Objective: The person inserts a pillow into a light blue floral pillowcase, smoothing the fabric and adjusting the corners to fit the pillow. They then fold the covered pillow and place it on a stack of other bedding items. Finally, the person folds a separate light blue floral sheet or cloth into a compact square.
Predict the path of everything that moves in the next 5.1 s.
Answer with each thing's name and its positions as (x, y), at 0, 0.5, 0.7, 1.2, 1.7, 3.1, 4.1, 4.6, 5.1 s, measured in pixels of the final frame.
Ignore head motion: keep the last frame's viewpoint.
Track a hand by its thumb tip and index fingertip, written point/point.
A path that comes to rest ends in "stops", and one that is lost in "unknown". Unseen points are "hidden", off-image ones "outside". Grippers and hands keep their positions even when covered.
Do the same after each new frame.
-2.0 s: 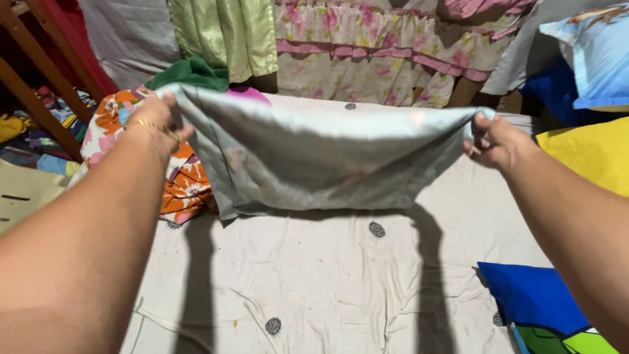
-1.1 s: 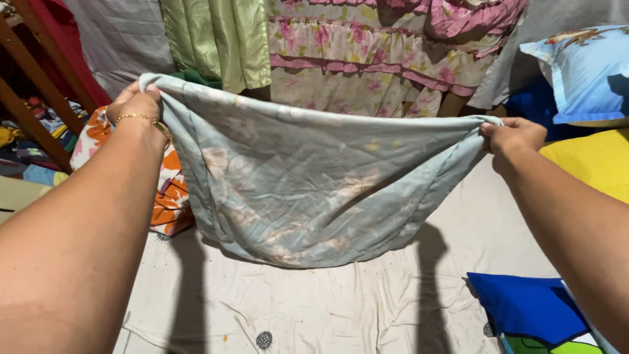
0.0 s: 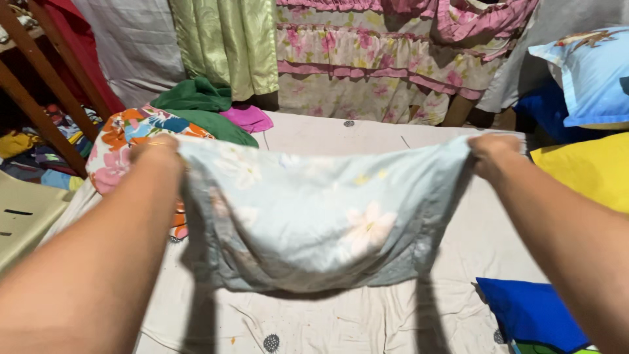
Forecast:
light blue floral pillowcase: (314, 211) (340, 224) (342, 228) (342, 214) (373, 204) (372, 182) (377, 264) (377, 309) (378, 276)
left hand: (166, 130)/(160, 125) (320, 142)/(316, 130) (337, 142)/(337, 133) (319, 170)/(309, 156) (331, 206)/(334, 173) (323, 112)/(308, 107) (314, 276)/(307, 268) (309, 344)/(303, 339) (315, 241)/(311, 235)
right hand: (467, 142)/(472, 145) (355, 136)/(354, 133) (345, 139)/(343, 136) (370, 126)/(371, 124) (433, 111)/(434, 102) (467, 139)/(465, 142) (467, 281)/(459, 277) (483, 341)/(467, 328) (461, 244)/(452, 241)

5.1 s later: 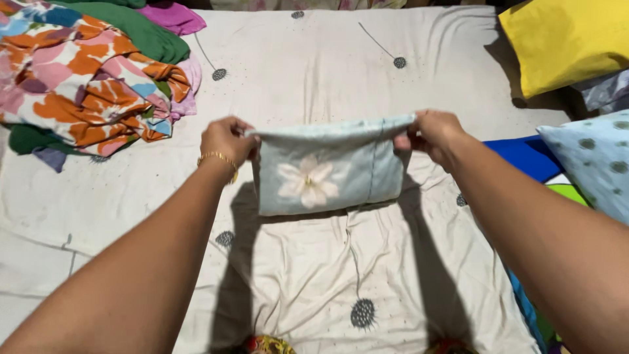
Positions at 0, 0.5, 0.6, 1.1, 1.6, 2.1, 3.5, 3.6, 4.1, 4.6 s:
light blue floral pillowcase: (329, 167) (317, 162) (314, 161) (318, 156) (331, 139) (322, 160) (316, 131) (318, 178) (315, 190) (326, 229)
left hand: (256, 139)/(251, 134) (276, 175)/(256, 173) (276, 180)/(260, 185) (300, 161)/(287, 160) (294, 147)/(243, 120) (277, 98)/(281, 97) (266, 139)/(256, 122) (272, 208)/(271, 193) (274, 202)/(269, 196) (282, 205)/(285, 203)
right hand: (411, 121)/(402, 121) (383, 155)/(386, 142) (383, 159)/(386, 149) (346, 186)/(354, 141) (362, 121)/(348, 110) (389, 107)/(394, 71) (383, 136)/(382, 132) (375, 199)/(370, 190) (378, 184)/(368, 172) (373, 214)/(367, 218)

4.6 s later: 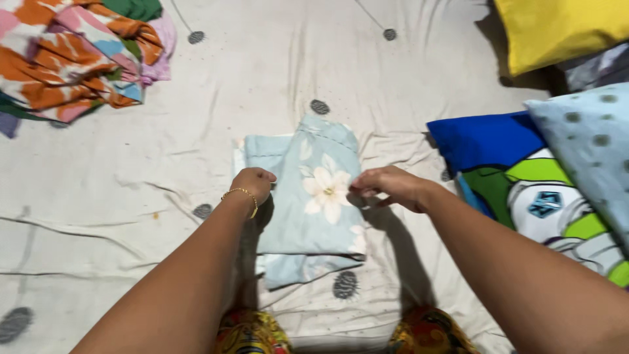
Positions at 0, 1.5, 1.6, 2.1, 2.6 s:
light blue floral pillowcase: (310, 202) (287, 193) (285, 193) (293, 190) (296, 190)
left hand: (266, 179)/(269, 178) (245, 238)/(239, 234) (244, 242)/(237, 239) (289, 281)/(296, 216) (262, 229)/(272, 210)
right hand: (356, 185)/(350, 191) (344, 219)/(337, 199) (344, 231)/(339, 207) (362, 242)/(318, 206) (346, 215)/(339, 209)

